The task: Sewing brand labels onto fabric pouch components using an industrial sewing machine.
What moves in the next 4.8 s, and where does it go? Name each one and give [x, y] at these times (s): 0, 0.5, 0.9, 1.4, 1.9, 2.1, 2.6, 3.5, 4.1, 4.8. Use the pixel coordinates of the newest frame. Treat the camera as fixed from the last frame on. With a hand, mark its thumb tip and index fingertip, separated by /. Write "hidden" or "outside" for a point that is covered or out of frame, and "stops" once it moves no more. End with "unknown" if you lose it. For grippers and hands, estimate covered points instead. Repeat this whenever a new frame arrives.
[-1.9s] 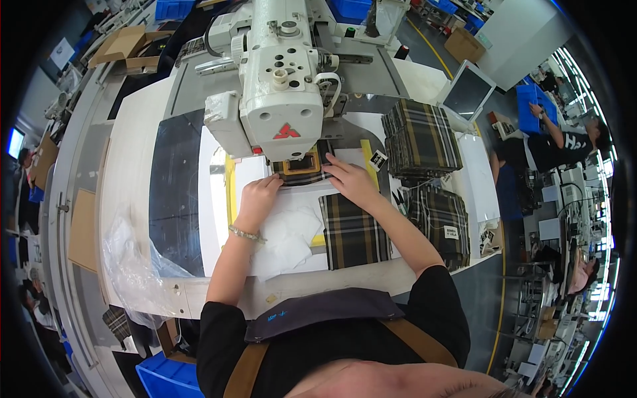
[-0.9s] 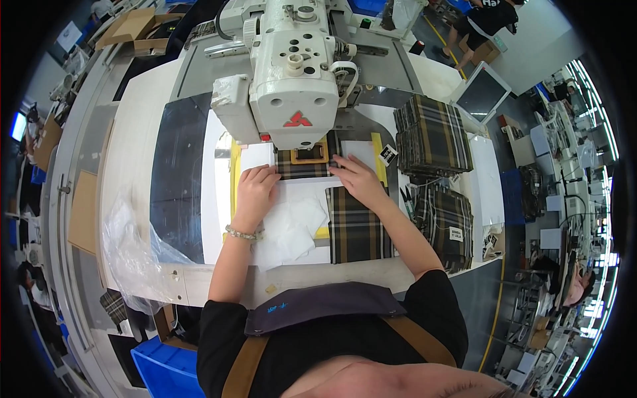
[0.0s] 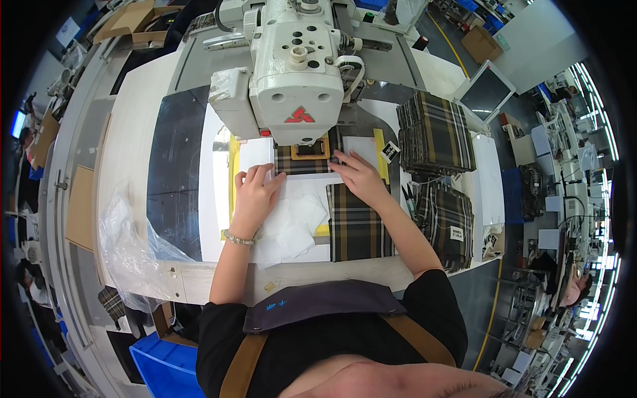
left hand: [274, 187]/[283, 176] [273, 184]/[279, 174] [273, 184]/[277, 175] [294, 196]/[293, 172] [292, 193]/[292, 174] [290, 192]/[291, 175] stops
right hand: [343, 173]/[332, 165] [350, 172]/[336, 166] [350, 172]/[341, 169] [351, 176]/[342, 173] [350, 163]/[343, 160] [348, 167]/[344, 163] [340, 169]/[343, 164] [339, 169]/[342, 151] [340, 168]/[341, 153] [355, 188]/[355, 174]

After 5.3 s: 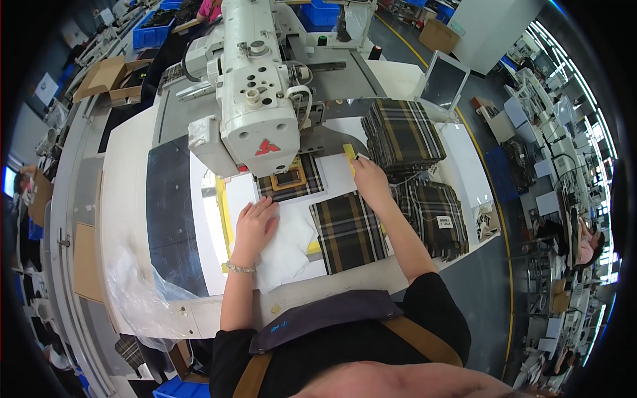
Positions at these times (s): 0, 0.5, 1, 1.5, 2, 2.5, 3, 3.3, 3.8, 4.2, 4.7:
white brand label with black lettering: [362, 157] [333, 178] [300, 211] [293, 201] [292, 192] [290, 183] [290, 178] stops
left hand: [274, 219]/[275, 205] [287, 222]/[288, 203] [294, 214]/[296, 207] [283, 207]/[281, 199] [285, 198]/[281, 194] [287, 195]/[286, 189] [286, 203]/[286, 192] [288, 205]/[289, 193] [290, 206]/[291, 190] stops
right hand: [357, 171]/[354, 161] [338, 182]/[334, 178] [302, 217]/[305, 208] [299, 208]/[297, 202] [297, 191]/[298, 180] [297, 181]/[292, 179] [299, 177]/[293, 172] stops

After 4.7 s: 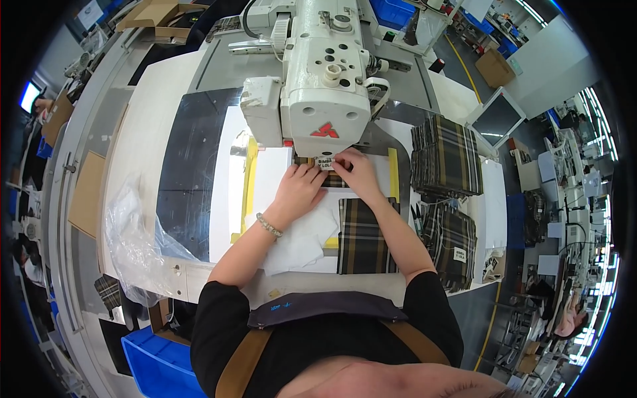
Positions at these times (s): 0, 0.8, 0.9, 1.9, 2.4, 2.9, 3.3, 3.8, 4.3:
left hand: [322, 192]/[325, 172] [325, 193]/[327, 170] [323, 193]/[325, 169] [311, 188]/[301, 159] [314, 189]/[303, 158] [315, 190]/[303, 158] [314, 190]/[302, 158] [311, 189]/[302, 160] [307, 180]/[297, 155]
right hand: [333, 166]/[332, 157] [336, 180]/[333, 168] [334, 181]/[331, 169] [326, 179]/[321, 168] [329, 177]/[325, 168] [328, 178]/[325, 169] [327, 178]/[324, 169] [326, 179]/[323, 170] [327, 169]/[323, 161]

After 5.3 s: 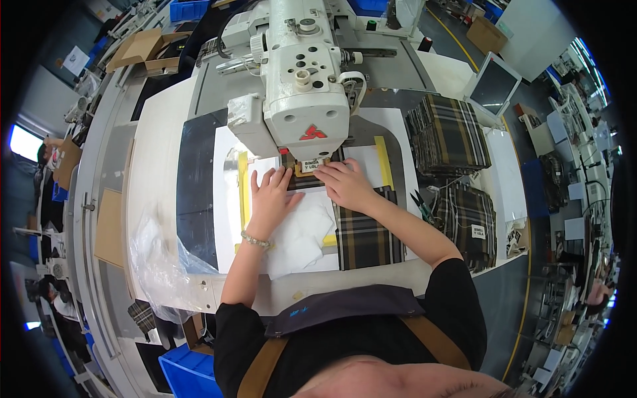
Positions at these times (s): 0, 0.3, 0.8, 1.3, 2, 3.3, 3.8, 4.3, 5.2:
plaid fabric piece: [312, 172] [313, 171] [319, 173] [319, 173] [316, 175] [313, 173] [312, 168] [312, 164] [329, 165]
white brand label with black lettering: [312, 165] [314, 165] [323, 166] [322, 165] [318, 169] hidden hidden hidden [327, 162]
left hand: [300, 194]/[288, 170] [307, 194]/[306, 170] [311, 189]/[315, 171] [310, 186]/[318, 170] [307, 180]/[315, 170] [304, 179]/[313, 170] [303, 174]/[312, 165] [296, 169]/[308, 161] [295, 186]/[306, 181]
right hand: [328, 186]/[317, 173] [330, 186]/[323, 177] [342, 177]/[335, 171] [339, 180]/[327, 173] [334, 183]/[325, 176] [327, 184]/[321, 177] [328, 184]/[326, 180] [330, 186]/[330, 184] [370, 202]/[367, 199]

